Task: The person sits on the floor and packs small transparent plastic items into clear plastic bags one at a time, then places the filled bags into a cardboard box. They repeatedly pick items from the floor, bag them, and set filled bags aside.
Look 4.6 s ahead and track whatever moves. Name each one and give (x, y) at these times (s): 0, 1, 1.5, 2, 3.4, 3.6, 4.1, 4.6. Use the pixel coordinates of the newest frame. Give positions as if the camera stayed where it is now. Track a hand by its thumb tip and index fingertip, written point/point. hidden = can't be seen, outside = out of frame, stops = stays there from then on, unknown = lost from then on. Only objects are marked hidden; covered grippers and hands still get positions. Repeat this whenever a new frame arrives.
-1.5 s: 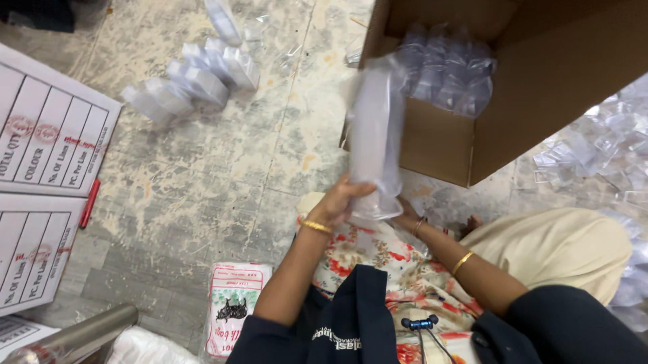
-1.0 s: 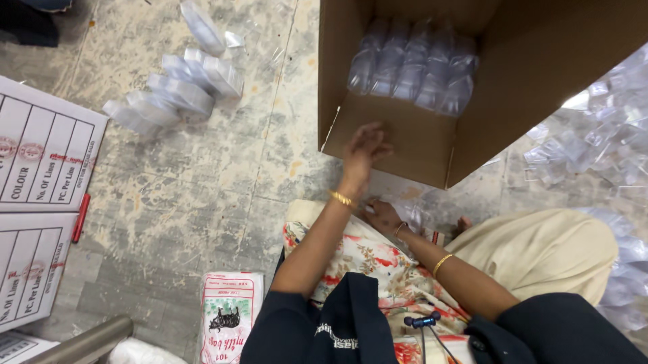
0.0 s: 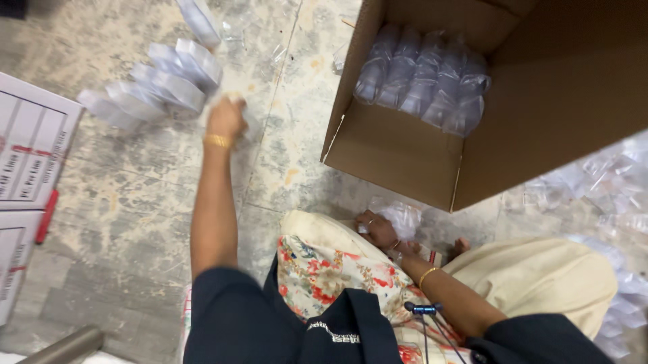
bunch of clear plastic bags: (399, 218) (344, 266) (326, 267) (353, 241) (336, 208) (314, 197) (365, 211) (356, 231)
stack of clear plastic cups: (235, 109) (260, 213) stops
stack of clear plastic cups: (176, 89) (176, 89) (176, 89) (176, 89) (176, 89) (181, 90) (203, 112) (250, 154)
left hand: (245, 115)/(248, 96) (319, 252)/(310, 241) (304, 245)/(298, 247) (278, 289)/(291, 289) (216, 166)/(192, 156) (187, 93)/(146, 69) (213, 117)/(189, 89) (265, 159)/(227, 137)
right hand: (353, 230)/(351, 219) (330, 222)/(333, 216) (316, 236)/(326, 230) (344, 185)/(338, 194) (290, 185)/(282, 160) (316, 198)/(316, 154) (384, 189)/(384, 182) (356, 188)/(358, 184)

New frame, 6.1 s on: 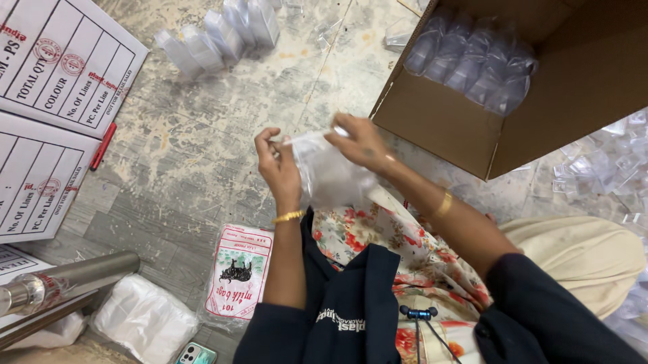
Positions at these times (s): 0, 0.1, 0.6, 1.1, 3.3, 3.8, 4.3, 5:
bunch of clear plastic bags: (349, 182) (348, 168) (367, 167) (418, 179) (424, 187) (426, 185) (424, 187) (409, 183)
stack of clear plastic cups: hidden hidden (315, 161) (399, 128) (528, 80) stops
stack of clear plastic cups: (309, 157) (305, 148) (315, 148) (430, 100) (532, 55) stops
left hand: (287, 145)/(282, 138) (286, 134)/(284, 131) (332, 167)/(320, 149) (400, 157)/(382, 108) unknown
right hand: (334, 138)/(339, 131) (321, 133)/(324, 123) (329, 146)/(324, 130) (385, 185)/(382, 173) (393, 193)/(395, 191) (392, 193)/(392, 187) (388, 190)/(390, 187) (412, 179)/(424, 162)

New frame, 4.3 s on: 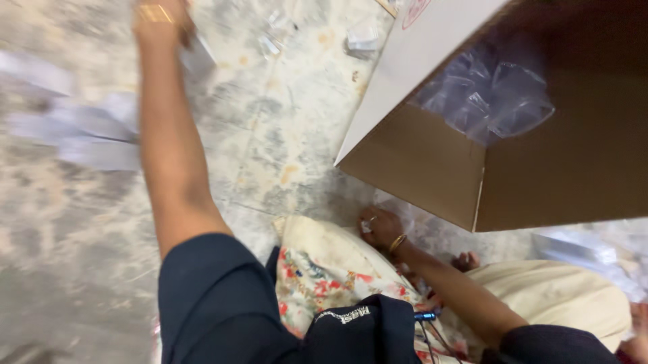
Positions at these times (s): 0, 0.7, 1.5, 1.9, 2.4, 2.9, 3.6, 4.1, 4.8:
bunch of clear plastic bags: (397, 216) (384, 226) (348, 304) (330, 298) (315, 238) (316, 209) (326, 251) (333, 252) (324, 292)
stack of clear plastic cups: hidden (258, 209) (267, 278) (267, 278) (261, 236) (269, 224) (269, 224) hidden hidden
stack of clear plastic cups: hidden hidden (102, 161) (102, 161) (102, 161) (102, 161) (173, 191) (234, 217) (262, 261)
right hand: (358, 220)/(360, 217) (387, 221)/(399, 200) (346, 268)/(352, 260) (330, 248)/(323, 251) (269, 210)/(275, 196) (280, 197)/(274, 171) (327, 209)/(334, 199) (350, 200)/(348, 207) (324, 249)/(316, 255)

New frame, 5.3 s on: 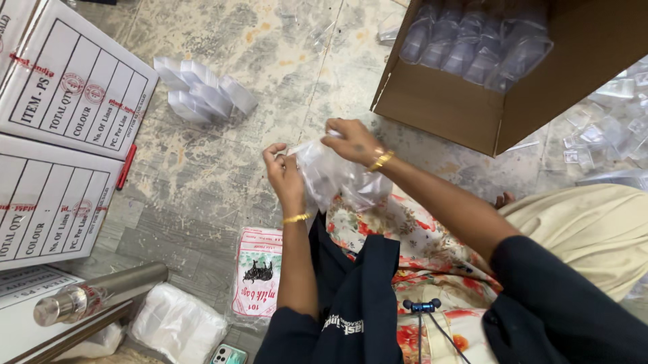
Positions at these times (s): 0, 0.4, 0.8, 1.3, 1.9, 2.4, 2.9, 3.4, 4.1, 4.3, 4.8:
bunch of clear plastic bags: (364, 184) (364, 175) (391, 169) (377, 179) (349, 195) (338, 221) (322, 193) (334, 191) (349, 196) (361, 187) (352, 188)
stack of clear plastic cups: hidden (322, 157) (335, 123) stops
stack of clear plastic cups: (314, 165) (317, 140) (332, 103) stops
stack of clear plastic cups: (239, 95) (239, 95) (239, 95) (242, 96) (295, 174) (295, 174) (294, 181) (296, 181) (296, 181) (296, 181) hidden
stack of clear plastic cups: (213, 100) (213, 100) (213, 100) (213, 100) (213, 100) (213, 100) (213, 100) (210, 100) (280, 150) (258, 150) (290, 174)
left hand: (291, 158)/(288, 152) (305, 140)/(305, 140) (314, 111)/(305, 112) (248, 95)/(238, 78) (342, 176)/(329, 169) (294, 201)/(289, 195) (273, 174)/(280, 171) (215, 93)/(175, 83) (293, 153)/(265, 135) (282, 159)/(251, 140) (305, 183)/(268, 163)
right hand: (324, 144)/(330, 141) (338, 141)/(334, 127) (389, 149)/(391, 125) (380, 151)/(383, 145) (338, 163)/(341, 168) (322, 179)/(329, 187) (299, 167)/(303, 160) (331, 184)/(326, 163) (351, 163)/(357, 154) (360, 150)/(362, 148) (355, 148)/(356, 159)

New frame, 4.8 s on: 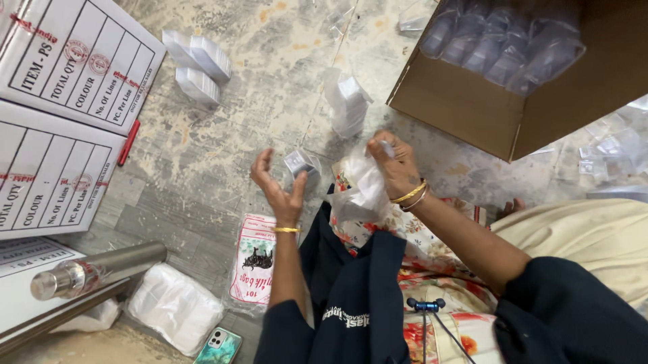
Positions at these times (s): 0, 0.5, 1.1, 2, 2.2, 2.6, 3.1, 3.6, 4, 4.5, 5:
bunch of clear plastic bags: (361, 184) (351, 202) (352, 180) (387, 188) (379, 184) (384, 188) (353, 191) (342, 215) (333, 186) (359, 193) (414, 195)
stack of clear plastic cups: hidden hidden (303, 174) (323, 117) stops
stack of clear plastic cups: (299, 164) (299, 164) (296, 163) (320, 95) stops
stack of clear plastic cups: (197, 87) (197, 87) (197, 87) (197, 87) (197, 84) (222, 93) (314, 168) (314, 168) (303, 175) (311, 173) (311, 173)
left hand: (313, 174)/(276, 151) (328, 178)/(325, 179) (284, 156)/(276, 154) (309, 119)/(289, 92) (222, 85)/(174, 78) (230, 85)/(204, 65) (325, 167)/(316, 151) (306, 199)/(306, 192) (280, 164)/(281, 162) (253, 146)/(240, 142) (223, 52)/(194, 24)
right hand: (368, 143)/(368, 154) (348, 156)/(343, 169) (304, 150)/(308, 137) (377, 163)/(380, 162) (380, 159)/(381, 155) (378, 160)/(380, 154) (351, 152)/(352, 157) (339, 168)/(338, 171) (315, 155)/(317, 152) (322, 166)/(317, 151) (421, 162)/(422, 162)

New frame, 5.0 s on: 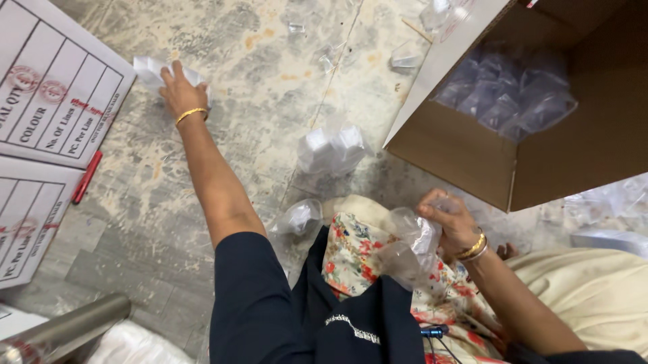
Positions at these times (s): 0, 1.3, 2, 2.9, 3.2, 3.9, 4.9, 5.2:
bunch of clear plastic bags: (412, 243) (398, 254) (374, 270) (394, 219) (369, 191) (391, 239) (461, 201) (475, 234)
stack of clear plastic cups: (345, 157) (345, 157) (345, 157) (345, 157) (345, 151) (385, 204) (507, 100) (507, 100)
stack of clear plastic cups: (350, 139) (350, 139) (350, 139) (350, 139) (349, 135) (378, 185) (528, 69) (528, 69)
stack of clear plastic cups: (302, 217) hidden hidden (300, 224) (287, 199) (309, 217) (486, 90) (485, 84)
stack of clear plastic cups: (186, 81) (295, 214) (304, 230) (296, 210) (283, 188) (327, 200) (502, 58) (503, 52)
left hand: (204, 82)/(172, 52) (305, 225)/(281, 199) (350, 254)/(341, 244) (313, 224)/(300, 212) (305, 201)/(296, 192) (338, 220)/(332, 202) (508, 114)/(501, 49) (519, 109)/(517, 52)
right hand: (420, 209)/(419, 208) (392, 214)/(397, 207) (369, 209)/(365, 221) (353, 184)/(362, 157) (332, 176)/(336, 151) (365, 189)/(360, 171) (482, 155)/(487, 144) (479, 201)/(479, 188)

